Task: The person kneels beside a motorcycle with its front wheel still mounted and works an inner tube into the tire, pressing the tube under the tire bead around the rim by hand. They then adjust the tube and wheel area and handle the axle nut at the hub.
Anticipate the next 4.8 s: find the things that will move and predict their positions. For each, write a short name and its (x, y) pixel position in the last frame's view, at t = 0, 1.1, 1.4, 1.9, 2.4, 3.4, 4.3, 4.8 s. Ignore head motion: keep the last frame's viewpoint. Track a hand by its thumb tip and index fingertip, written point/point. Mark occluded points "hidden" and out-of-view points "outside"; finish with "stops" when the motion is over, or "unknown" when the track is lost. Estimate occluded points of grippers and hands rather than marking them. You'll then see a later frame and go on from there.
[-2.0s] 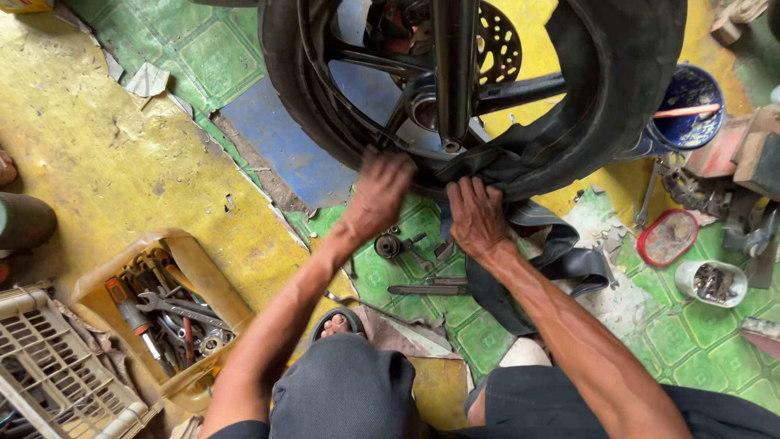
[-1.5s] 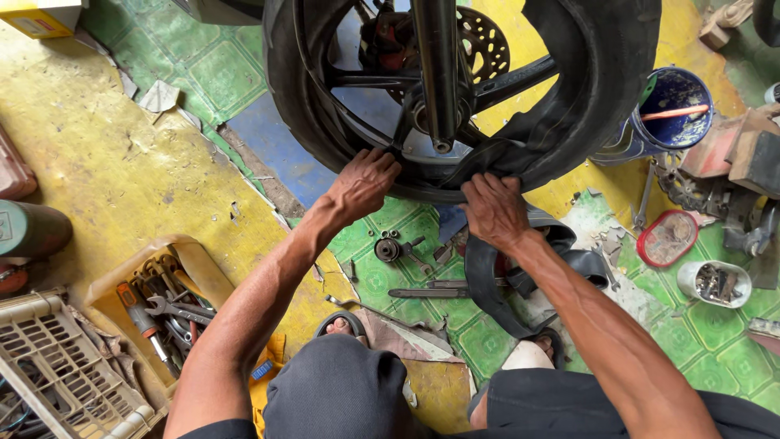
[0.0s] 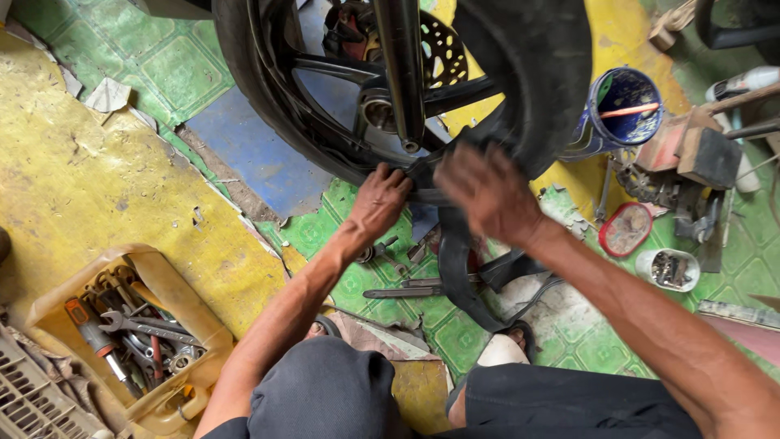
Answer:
black motorcycle wheel with tire: (408, 63) (434, 62) (431, 68) (431, 72) (437, 66) (442, 67) (441, 69) (438, 72)
black rubber inner tube: (453, 152) (427, 168) (421, 167) (421, 174) (416, 171) (419, 175) (427, 177) (428, 175)
left hand: (401, 197)/(407, 185) (391, 205)/(395, 173) (400, 210)/(407, 180) (405, 204)/(408, 190) (408, 202)/(410, 189) (408, 210)/(409, 187) (401, 208)/(411, 189) (394, 202)/(411, 164)
right hand: (463, 197)/(447, 170) (449, 178)/(450, 157) (446, 178)/(450, 159) (451, 183)/(437, 169) (441, 184)/(432, 169) (438, 184)/(440, 179) (466, 179)/(456, 170) (447, 186)/(445, 171)

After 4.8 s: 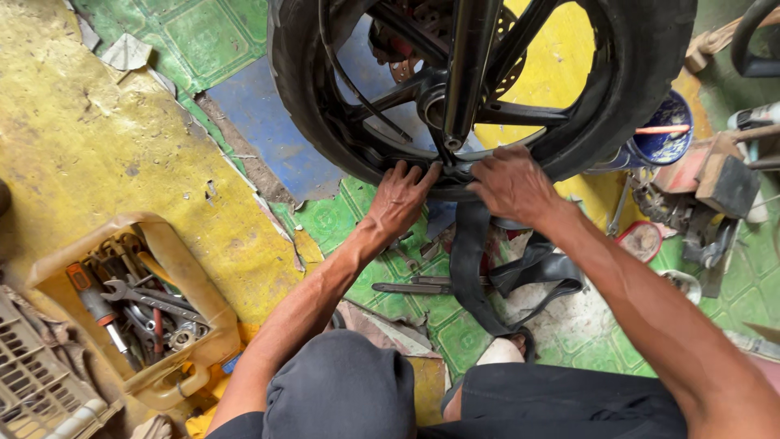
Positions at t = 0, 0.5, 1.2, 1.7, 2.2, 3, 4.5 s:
black motorcycle wheel with tire: (478, 68) (478, 68) (477, 67) (475, 64) (473, 67) (467, 67) (411, 82)
left hand: (414, 196)/(437, 160) (416, 196)/(432, 156) (410, 201)/(426, 163) (416, 190)/(422, 178) (405, 188)/(424, 165) (403, 182)/(411, 165) (329, 138)/(301, 104)
right hand: (473, 186)/(472, 171) (458, 178)/(462, 171) (437, 181)/(443, 181) (458, 185)/(464, 184) (471, 182)/(463, 174) (442, 185)/(452, 181) (609, 118)/(625, 94)

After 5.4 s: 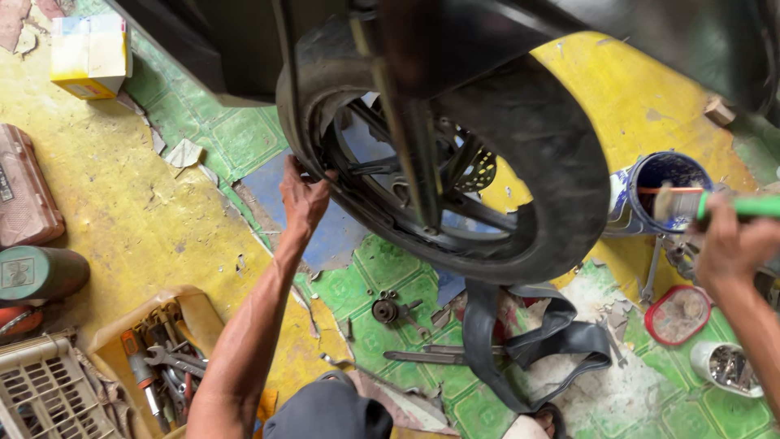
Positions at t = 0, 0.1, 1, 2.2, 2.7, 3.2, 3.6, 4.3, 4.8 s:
black motorcycle wheel with tire: (441, 159) (445, 150) (463, 143) (454, 135) (441, 137) (455, 141) (463, 139) (472, 145) (476, 150)
green-handled brush: (734, 206) (700, 266) (489, 265) (550, 275) (676, 193) (677, 199) stops
left hand: (330, 170)/(309, 160) (329, 175)/(307, 167) (339, 176)/(310, 171) (383, 208)/(350, 192) (374, 205)/(357, 194) (379, 198)/(354, 186) (378, 206)/(349, 195) (356, 185)/(335, 178) (360, 177)/(336, 177)
right hand: (719, 204)/(707, 211) (668, 260)/(663, 269) (489, 260)/(496, 260) (545, 282)/(556, 266) (684, 202)/(693, 191) (500, 277)/(492, 245) (510, 266)/(496, 240) (400, 229)/(400, 219) (403, 228)/(399, 218)

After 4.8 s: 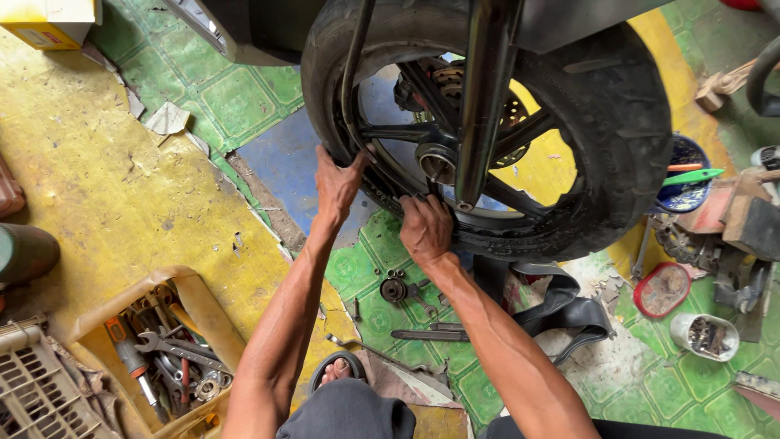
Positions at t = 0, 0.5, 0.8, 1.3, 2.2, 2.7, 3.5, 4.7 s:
black motorcycle wheel with tire: (485, 128) (477, 122) (474, 118) (466, 117) (474, 111) (479, 110) (476, 118) (477, 122)
left hand: (367, 152)/(338, 152) (358, 158)/(332, 153) (358, 159)/(332, 148) (355, 151)/(340, 141) (359, 124)/(298, 96) (369, 157)/(337, 141) (359, 159)/(332, 149) (393, 223)/(414, 204)
right hand: (409, 206)/(404, 197) (398, 215)/(400, 204) (448, 246)/(431, 214) (577, 147)/(699, 85) (577, 162)/(665, 99) (595, 171)/(673, 128) (635, 175)/(677, 129) (451, 247)/(450, 218)

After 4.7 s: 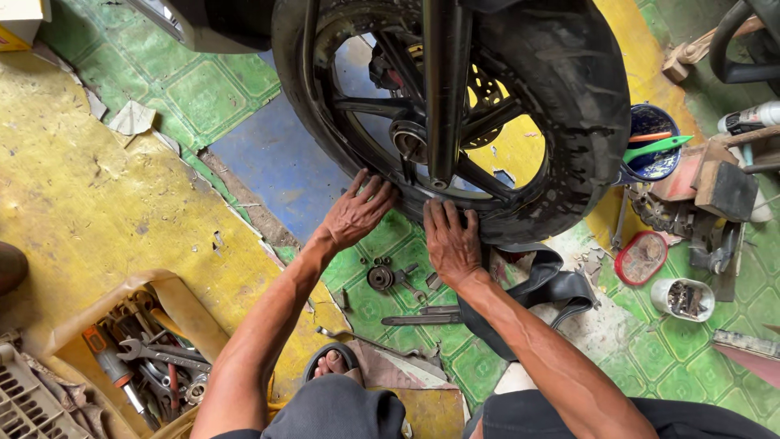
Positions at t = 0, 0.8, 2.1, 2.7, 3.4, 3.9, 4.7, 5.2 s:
left hand: (375, 211)/(395, 191) (389, 213)/(399, 197) (393, 219)/(402, 205) (391, 216)/(399, 206) (384, 214)/(394, 202) (353, 203)/(367, 193) (367, 204)/(368, 190) (294, 82)/(256, 52)
right hand: (434, 231)/(431, 202) (439, 230)/(415, 203) (442, 237)/(430, 216) (455, 255)/(441, 220) (495, 229)/(481, 216) (515, 224)/(503, 197) (516, 226)/(498, 198) (530, 240)/(563, 192)

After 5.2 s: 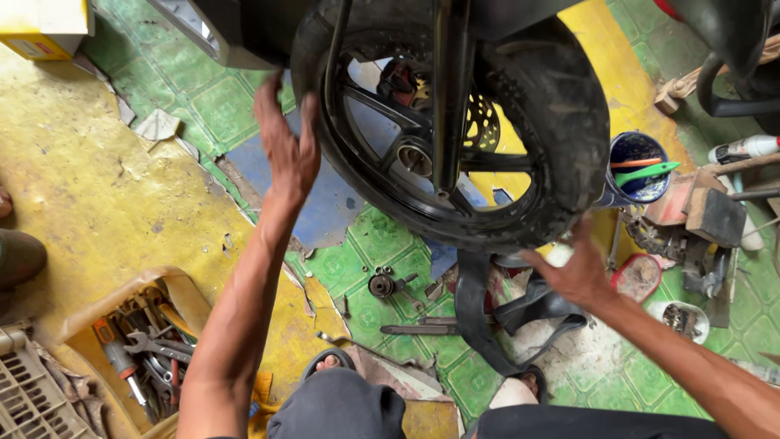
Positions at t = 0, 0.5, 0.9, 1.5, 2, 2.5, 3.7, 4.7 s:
black motorcycle wheel with tire: (451, 122) (459, 119) (462, 118) (454, 126) (454, 130) (460, 137) (474, 134) (465, 129)
left hand: (312, 98)/(280, 71) (341, 75)/(292, 38) (380, 195)/(373, 202) (386, 238)/(391, 214) (369, 226)/(388, 211) (364, 216)/(385, 196) (372, 208)/(382, 195) (377, 216)/(386, 204)
right hand: (526, 253)/(558, 209) (541, 237)/(571, 183) (573, 182)/(642, 123) (563, 179)/(645, 107) (551, 206)/(611, 142) (447, 275)/(437, 244) (411, 216)/(414, 213) (418, 219)/(418, 214)

